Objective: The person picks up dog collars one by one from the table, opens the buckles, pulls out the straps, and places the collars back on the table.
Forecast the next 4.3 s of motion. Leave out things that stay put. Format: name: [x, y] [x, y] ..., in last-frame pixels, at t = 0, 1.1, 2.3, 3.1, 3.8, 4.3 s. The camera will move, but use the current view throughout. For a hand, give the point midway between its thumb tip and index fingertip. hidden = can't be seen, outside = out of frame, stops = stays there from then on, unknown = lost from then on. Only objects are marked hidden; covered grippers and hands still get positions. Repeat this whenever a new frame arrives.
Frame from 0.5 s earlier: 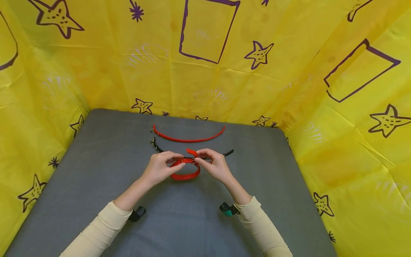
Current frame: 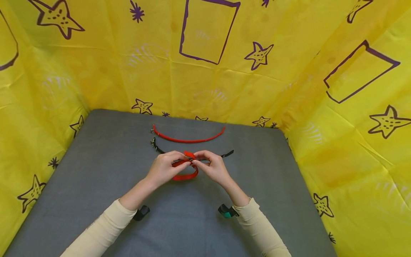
left hand: [186, 164] [183, 167] [183, 166] [180, 163] [177, 161] [175, 159]

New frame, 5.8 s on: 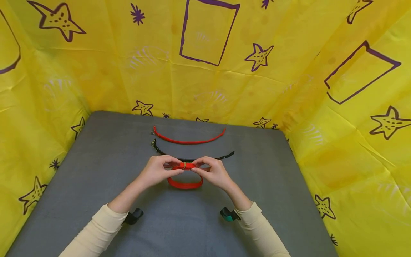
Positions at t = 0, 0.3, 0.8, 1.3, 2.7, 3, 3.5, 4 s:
left hand: [179, 170] [177, 171] [169, 166] [156, 163] [142, 174] stops
right hand: [190, 170] [191, 171] [197, 167] [210, 167] [225, 177] [226, 178] stops

